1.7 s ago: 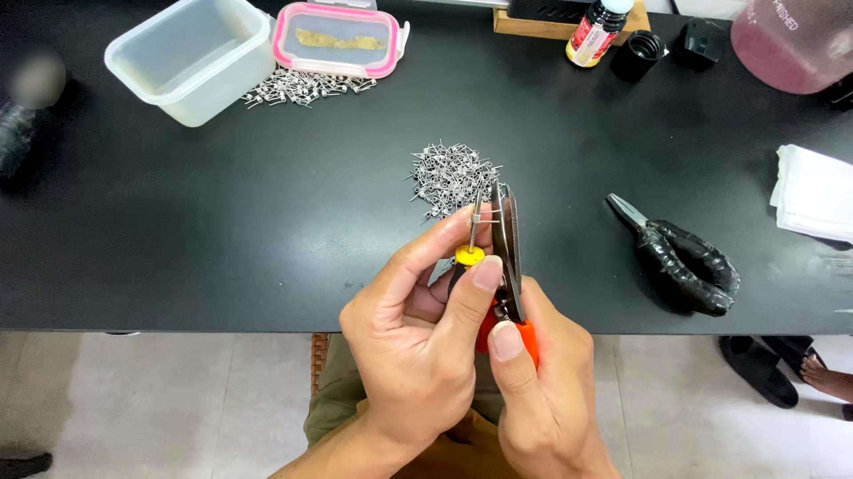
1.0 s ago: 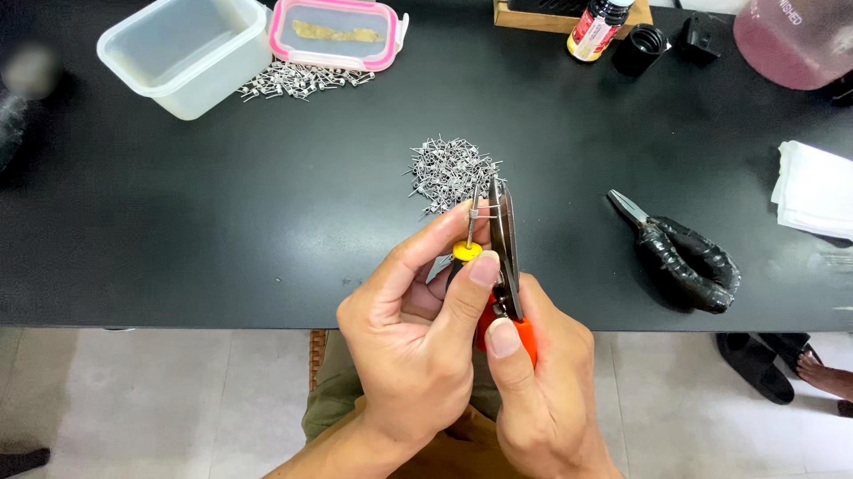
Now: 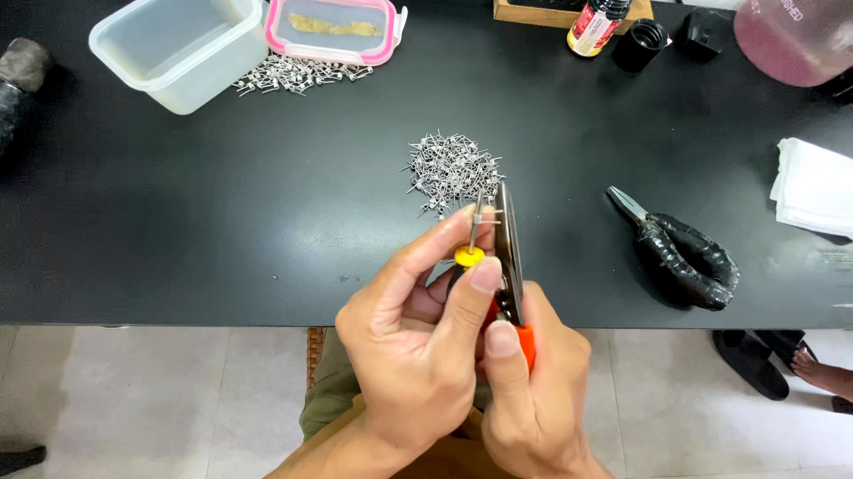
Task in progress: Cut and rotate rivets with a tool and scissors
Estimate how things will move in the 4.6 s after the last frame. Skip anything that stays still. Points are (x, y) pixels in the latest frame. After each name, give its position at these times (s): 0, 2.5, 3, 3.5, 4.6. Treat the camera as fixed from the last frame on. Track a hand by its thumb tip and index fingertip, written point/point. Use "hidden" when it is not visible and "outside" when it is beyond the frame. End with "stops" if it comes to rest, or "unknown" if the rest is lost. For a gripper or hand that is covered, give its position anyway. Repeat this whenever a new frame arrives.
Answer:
black and yellow screwdriver: (465, 265) (335, 194) (386, 245) (409, 253) (451, 316)
red-handled snips: (510, 309) (774, 239) (787, 218) stops
small wire coil with two legs: hidden (452, 252) (452, 252) (459, 264) (514, 296)
left hand: (487, 270)/(467, 223) (367, 217)/(366, 168) (408, 248)/(432, 226) (432, 262)/(446, 240) (480, 335)/(501, 322)
right hand: (505, 323)/(487, 329) (757, 232)/(754, 262) (553, 270)/(552, 234) (469, 272)/(469, 269) (515, 305)/(518, 301)

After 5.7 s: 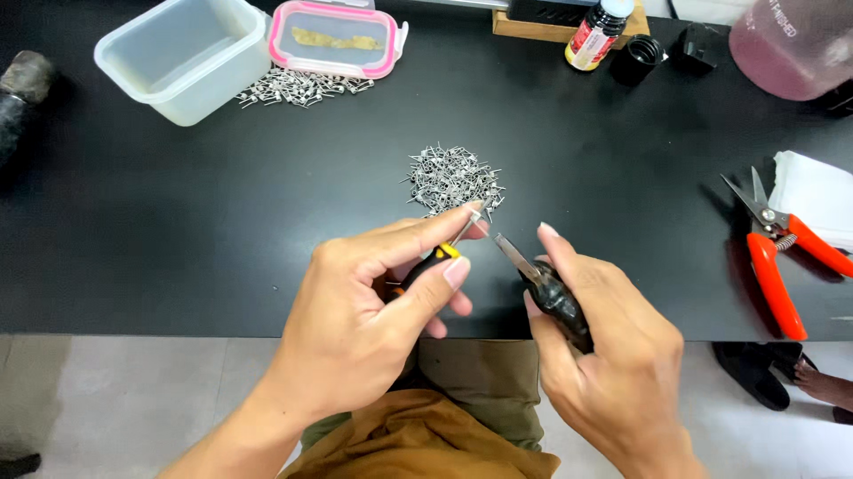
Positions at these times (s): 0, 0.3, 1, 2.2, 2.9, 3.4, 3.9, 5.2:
black and yellow screwdriver: (439, 259) (443, 256) (438, 260) (432, 281) (436, 284) (420, 302) (423, 296) hidden
pliers with black taped handles: (554, 297) (542, 290) (540, 301) (556, 313) (567, 320) (572, 318) (572, 315) (596, 367)
small wire coil with two legs: (476, 217) (478, 213) (475, 224) (474, 252) (475, 264) (465, 269) (462, 269) (452, 351)
left hand: (460, 268)/(484, 210) (465, 267)/(484, 206) (454, 271)/(473, 210) (452, 288)/(473, 260) (450, 297)/(480, 273) (446, 305)/(462, 293) (450, 273)/(458, 286) (453, 342)/(447, 337)
right hand: (539, 291)/(542, 237) (548, 290)/(543, 227) (532, 290)/(535, 243) (552, 315)/(535, 268) (564, 320)/(538, 271) (558, 329)/(538, 273) (568, 325)/(535, 269) (573, 347)/(532, 319)

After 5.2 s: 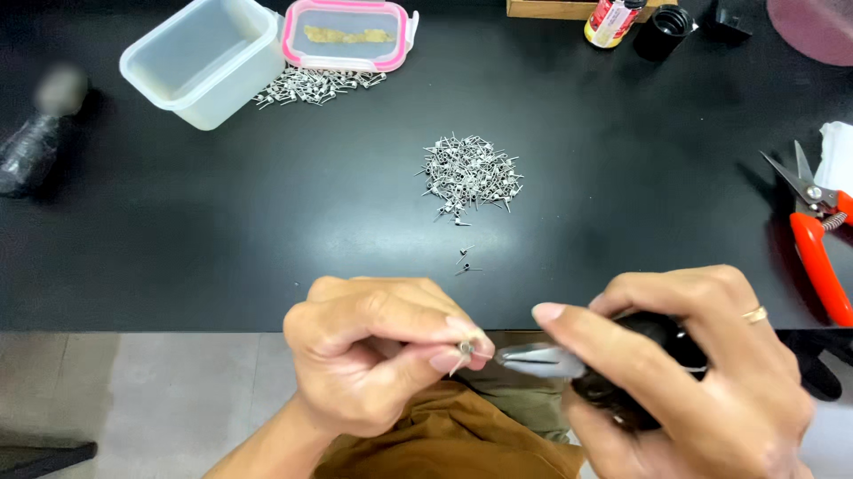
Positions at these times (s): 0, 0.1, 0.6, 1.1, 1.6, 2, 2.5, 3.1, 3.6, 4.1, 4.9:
pliers with black taped handles: (616, 367) (608, 373) (594, 374) (595, 375) (628, 359) (613, 373) (595, 383) (595, 378) (599, 376) (602, 370) (603, 379)
small wire coil with two legs: (465, 350) (467, 356) (471, 361) (475, 360) (461, 365) (475, 381) (471, 379) (473, 392) (471, 389) (478, 376) (474, 389)
left hand: (468, 340)/(461, 336) (472, 350)/(462, 342) (472, 346)/(465, 342) (469, 336)/(465, 345) (462, 351)/(452, 347) (470, 350)/(464, 362) (456, 350)/(453, 359) (465, 376)/(460, 377) (475, 376)/(465, 372) (481, 366)/(471, 363) (475, 377)/(464, 373)
right hand: (596, 342)/(551, 315) (577, 366)/(540, 319) (597, 335)/(525, 316) (599, 344)/(527, 317) (618, 330)/(565, 294) (583, 360)/(547, 313) (586, 373)/(528, 322) (587, 384)/(513, 346) (598, 345)/(527, 328) (611, 342)/(532, 324) (621, 351)/(529, 338)

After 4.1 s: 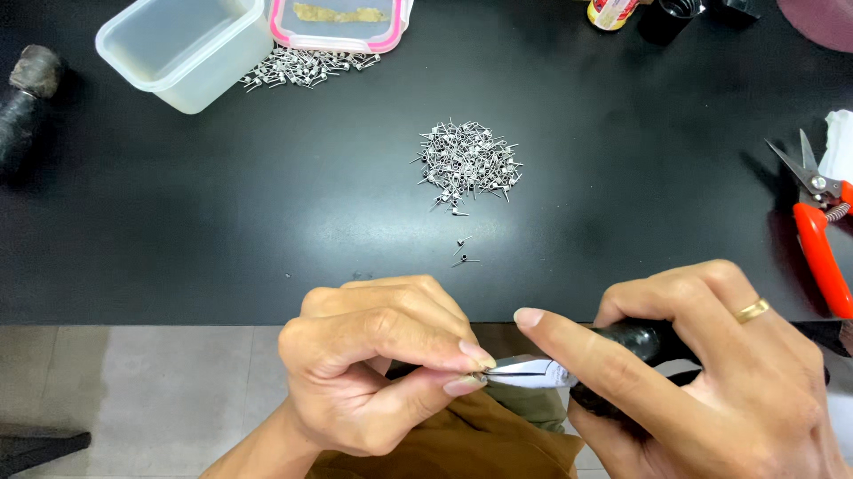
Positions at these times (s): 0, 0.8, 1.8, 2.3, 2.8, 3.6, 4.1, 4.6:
black and yellow screwdriver: hidden hidden (461, 327) (424, 276) (425, 272) (417, 284) (416, 283) (433, 286)
pliers with black taped handles: (606, 369) (610, 376) (585, 311) (530, 381) (479, 375) (483, 380) (490, 399) (493, 389)
small wire coil with two legs: (477, 375) (473, 389) (518, 317) (475, 272) (476, 264) (469, 279) (462, 276) (481, 278)
left hand: (481, 366)/(471, 363) (474, 377)/(464, 374) (489, 349)/(532, 329) (451, 301)/(477, 274) (460, 293)/(478, 266) (448, 307)/(470, 282) (444, 303)/(461, 278) (460, 305)/(482, 284)
right hand: (615, 339)/(534, 321) (625, 348)/(531, 335) (520, 327)/(541, 288) (517, 377)/(482, 338) (475, 364)/(431, 340) (481, 370)/(441, 349) (487, 398)/(443, 361) (486, 378)/(445, 361)

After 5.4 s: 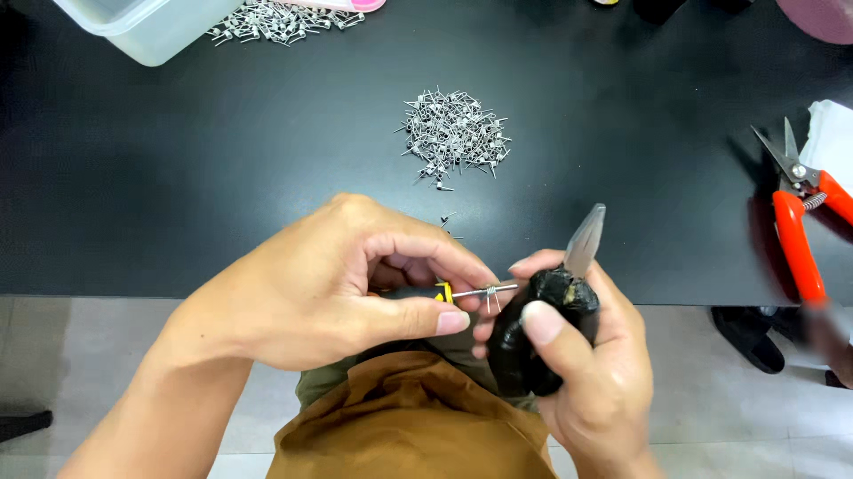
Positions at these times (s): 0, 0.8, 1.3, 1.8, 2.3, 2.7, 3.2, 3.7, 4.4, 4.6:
black and yellow screwdriver: (435, 293) (385, 263) (407, 241) (478, 232) (469, 235) (465, 235) (464, 236) (472, 264) (444, 304) (405, 278)
red-handled snips: (805, 194) (805, 194) outside (608, 282) (530, 294) (522, 293) (520, 292) (664, 253) (582, 288) (606, 270)
pliers with black taped handles: (552, 309) (676, 220) (689, 230) stops
small wire coil with two legs: (490, 291) (438, 261) (450, 223) (499, 176) (485, 179) (479, 179) (479, 180) (522, 228) (498, 304) (456, 281)
left hand: (468, 315)/(501, 305) (406, 287)/(441, 267) (435, 257)/(451, 231) (507, 237)/(495, 183) (498, 241)/(477, 183) (495, 240)/(471, 185) (493, 241)/(469, 186) (505, 280)/(519, 239) (465, 325)/(504, 308) (429, 309)/(459, 283)
right hand: (532, 309)/(517, 274) (663, 220)/(688, 169) (835, 203)/(842, 192) (554, 314)/(511, 274) (508, 312)/(504, 339) (504, 311)/(502, 339) (505, 313)/(501, 338) (638, 287)/(578, 240) (496, 315)/(513, 277) (575, 307)/(546, 255)

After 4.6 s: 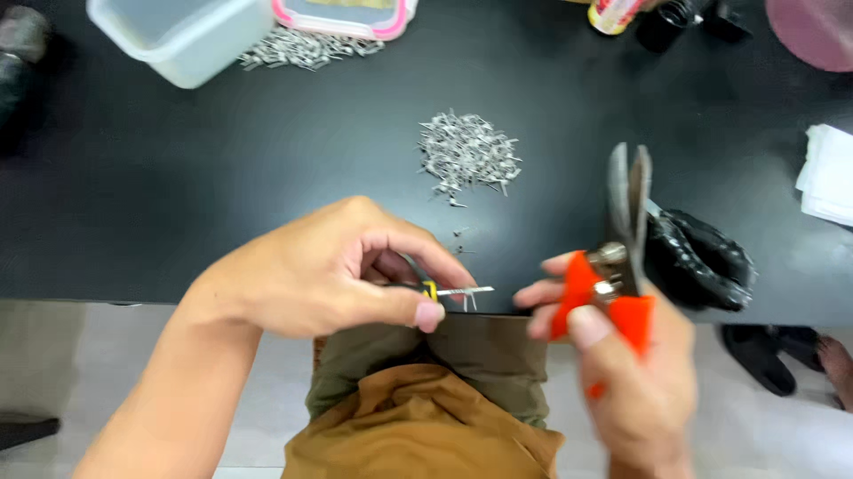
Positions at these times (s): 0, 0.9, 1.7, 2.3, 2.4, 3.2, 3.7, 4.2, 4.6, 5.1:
black and yellow screwdriver: (420, 289) (377, 257) (351, 234) (287, 203) (322, 189) (353, 202) (394, 222) (454, 284) (465, 295) (456, 291)
red-handled snips: (609, 282) (673, 288) (700, 290) (753, 287) (778, 295) (801, 244) (824, 194) stops
small wire coil with two legs: (468, 293) (426, 257) (397, 232) (382, 223) (382, 223) hidden hidden hidden hidden hidden
small wire coil with two legs: (460, 249) (460, 249) (460, 249) (460, 249) (460, 249) (460, 249) (457, 246) (540, 265) (527, 279) (505, 278)
left hand: (442, 318)/(470, 294) (390, 281)/(426, 264) (370, 255)/(402, 241) (317, 219)/(334, 194) (352, 212)/(360, 180) (374, 208)/(397, 194) (419, 234)/(437, 216) (485, 301)/(502, 289) (490, 311)/(512, 300) (475, 305)/(513, 281)
right hand: (580, 320)/(553, 270) (650, 323)/(621, 267) (671, 324)/(648, 263) (727, 321)/(696, 259) (786, 284)/(751, 249) unknown

